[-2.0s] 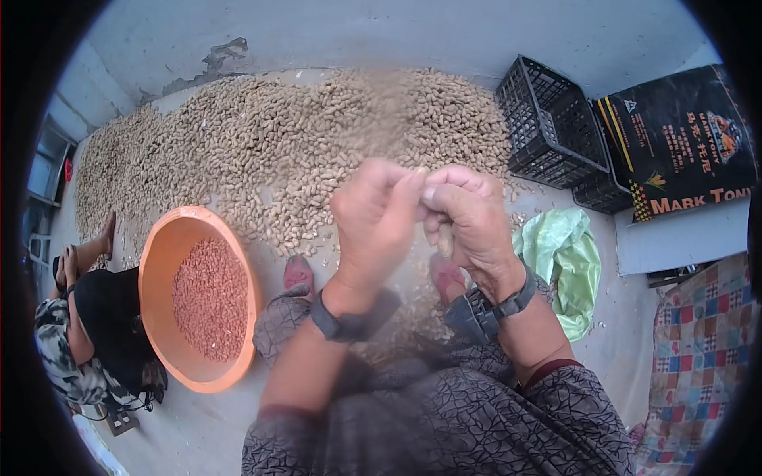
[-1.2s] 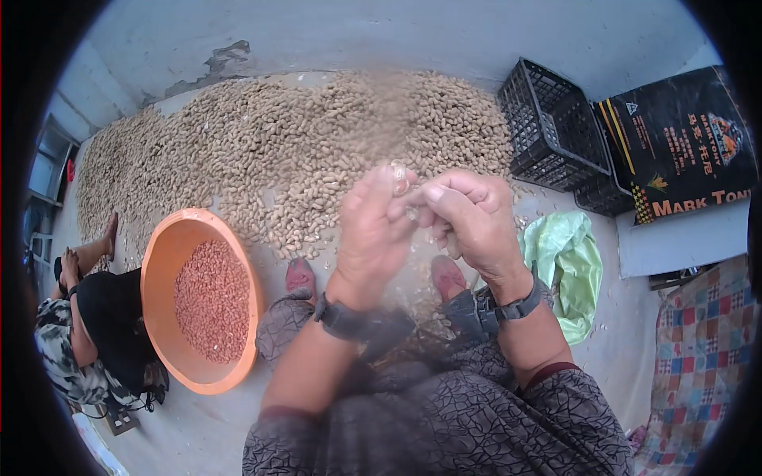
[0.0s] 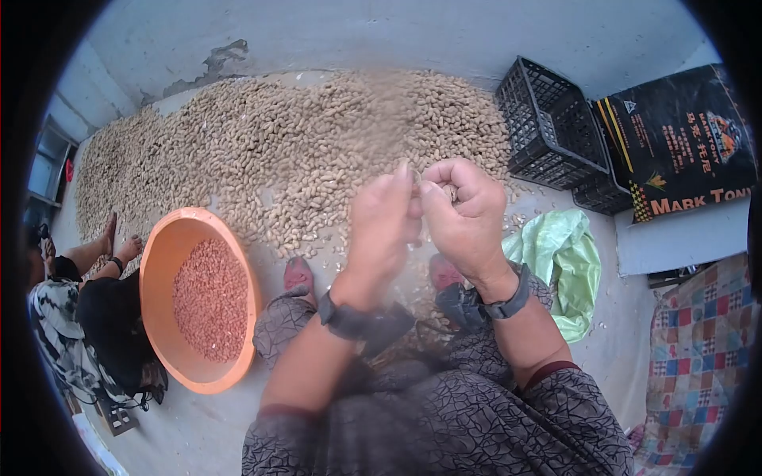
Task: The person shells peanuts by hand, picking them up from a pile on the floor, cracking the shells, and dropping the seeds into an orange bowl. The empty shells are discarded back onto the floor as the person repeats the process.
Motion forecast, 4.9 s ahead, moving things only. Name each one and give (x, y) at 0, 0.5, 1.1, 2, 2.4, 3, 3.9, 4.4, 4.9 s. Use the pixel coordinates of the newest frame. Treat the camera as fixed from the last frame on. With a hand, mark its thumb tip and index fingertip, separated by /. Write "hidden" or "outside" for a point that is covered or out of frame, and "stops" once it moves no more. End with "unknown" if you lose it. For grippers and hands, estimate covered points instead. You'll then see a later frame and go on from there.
handful of unshelled peanuts: (449, 193) (456, 190) (458, 204) (460, 223) (469, 218) (466, 226) hidden hidden hidden
peanut pod: (411, 171) (425, 183) (421, 192) hidden hidden hidden hidden hidden hidden
peanut pod: hidden hidden hidden (447, 196) (426, 178) (433, 189) (416, 189) (420, 199) (423, 209)
left hand: (403, 171)/(419, 193) (421, 185)/(433, 195) (406, 183)/(421, 200) (444, 205)/(456, 185) (421, 186)/(423, 179) (415, 180)/(428, 185) (400, 180)/(420, 189) (408, 187)/(428, 191) (376, 169)/(401, 176)
right hand: (432, 184)/(429, 184) (436, 185)/(435, 171) (429, 189)/(425, 192) (447, 164)/(430, 190) (452, 154)/(436, 175) (443, 176)/(438, 183) (417, 197)/(423, 191) (422, 190)/(422, 185) (439, 168)/(431, 194)

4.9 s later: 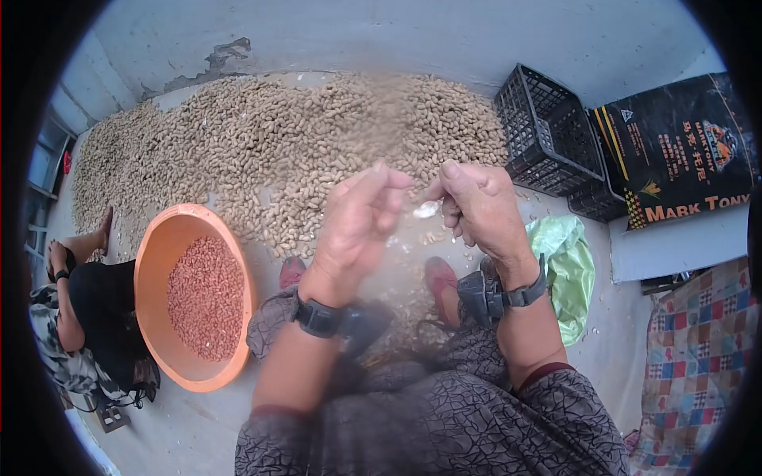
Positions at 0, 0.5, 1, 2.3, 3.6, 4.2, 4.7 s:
handful of unshelled peanuts: hidden (455, 221) (464, 199) hidden hidden hidden hidden
peanut pod: hidden hidden (458, 216) (430, 188) (429, 182) hidden hidden
left hand: (381, 169)/(405, 176) (444, 209)/(450, 199) (458, 223)/(468, 197) (428, 196)/(444, 173) (424, 190)/(437, 165) (412, 183)/(438, 171) (411, 184)/(426, 174)
right hand: (443, 169)/(433, 194) (457, 150)/(423, 187) (464, 158)/(441, 167) (434, 182)/(415, 167) (420, 189)/(405, 190) (422, 179)/(404, 187) (423, 180)/(422, 195)

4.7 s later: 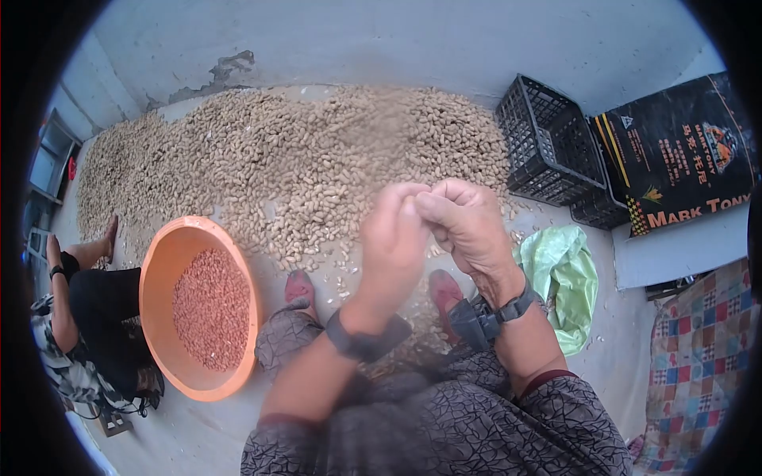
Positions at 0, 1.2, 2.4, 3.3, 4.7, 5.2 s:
peanut pod: hidden (410, 195) (400, 185) (410, 190) (422, 217) (438, 194)
left hand: (413, 203)/(427, 192) (386, 183)/(420, 181) (385, 188)/(404, 184) (381, 179)/(411, 184) (412, 204)/(415, 213) (389, 179)/(402, 195)
right hand: (424, 199)/(424, 214) (422, 202)/(413, 197) (406, 199)/(401, 206) (423, 190)/(423, 209) (419, 230)/(431, 234) (436, 206)/(438, 209)

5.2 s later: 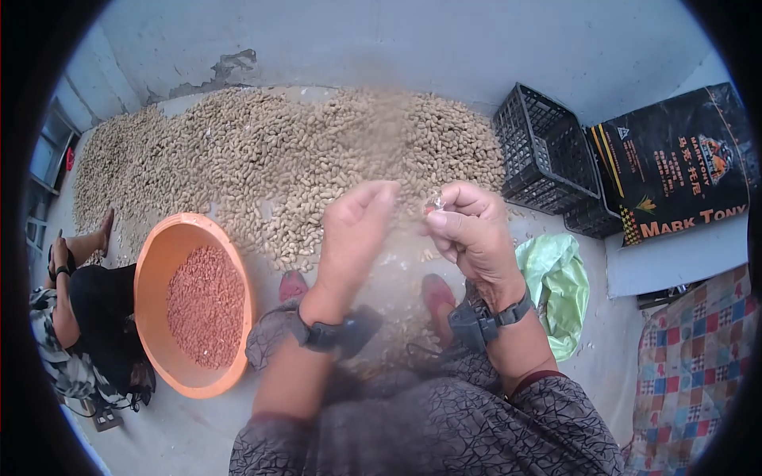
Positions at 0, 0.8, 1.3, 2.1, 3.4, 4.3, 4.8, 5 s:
peanut pod: (435, 202) (414, 208) (408, 213) (409, 217) hidden hidden hidden hidden
left hand: (388, 186)/(400, 202) (401, 203)/(422, 217) (390, 190)/(408, 218) (376, 192)/(395, 214) (411, 210)/(420, 211) (405, 200)/(422, 219) (410, 197)/(427, 223) (409, 203)/(421, 228)
right hand: (432, 214)/(434, 216) (424, 215)/(421, 207) (433, 227)/(428, 217) (423, 224)/(424, 217) (446, 184)/(425, 207) (439, 203)/(426, 206) (420, 213)/(424, 216) (414, 218)/(421, 218)

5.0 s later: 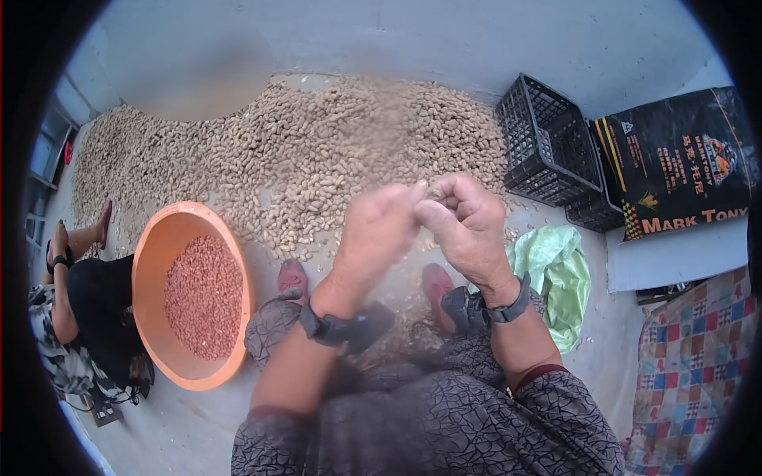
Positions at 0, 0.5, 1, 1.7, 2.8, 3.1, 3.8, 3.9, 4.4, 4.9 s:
peanut pod: (426, 189) (423, 192) (425, 198) (431, 205) hidden hidden hidden hidden hidden hidden
left hand: (415, 188)/(426, 214) (416, 198)/(428, 225) (416, 200)/(429, 226) (415, 194)/(437, 223) (417, 193)/(427, 199) (401, 184)/(417, 198) (425, 200)/(446, 202) (424, 201)/(446, 205) (429, 200)/(447, 209) (400, 189)/(433, 200)
right hand: (420, 203)/(427, 204) (431, 194)/(428, 211) (436, 187)/(432, 209) (446, 194)/(444, 200) (454, 168)/(427, 186) (425, 202)/(428, 195) (424, 209)/(421, 211) (425, 207)/(418, 213) (430, 196)/(425, 208) (415, 208)/(418, 216)

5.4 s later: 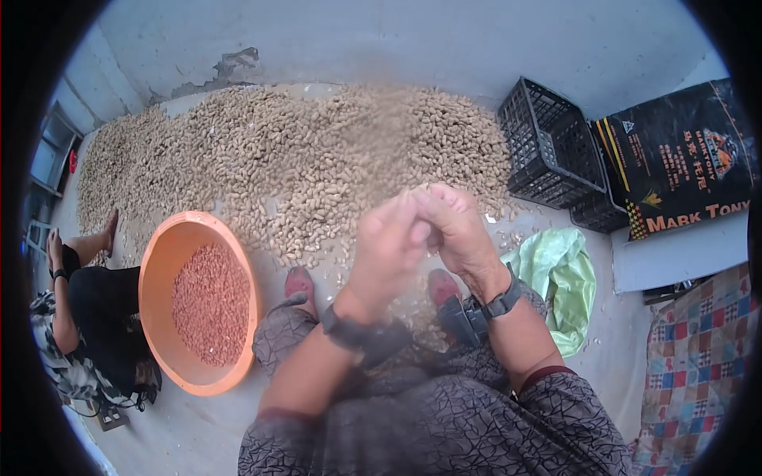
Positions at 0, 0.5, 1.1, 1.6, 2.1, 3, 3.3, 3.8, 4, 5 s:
peanut pod: (420, 189) (408, 192) (393, 196) (413, 197) hidden hidden hidden hidden hidden hidden
peanut pod: hidden hidden hidden hidden hidden (421, 200) (419, 200) (418, 211) (421, 220) (418, 208)
left hand: (403, 192)/(430, 216) (409, 198)/(428, 188) (384, 194)/(398, 205) (388, 191)/(410, 203) (416, 194)/(427, 199) (410, 198)/(414, 194) (412, 204)/(421, 198) (412, 210)/(422, 213) (415, 216)/(425, 222) (411, 204)/(418, 211)
right hand: (418, 194)/(414, 215) (421, 191)/(412, 206) (404, 205)/(400, 208) (417, 207)/(419, 202) (443, 174)/(421, 217) (425, 200)/(424, 200) (427, 200)/(425, 201) (425, 210)/(421, 209) (428, 213)/(425, 215) (421, 211)/(420, 209)

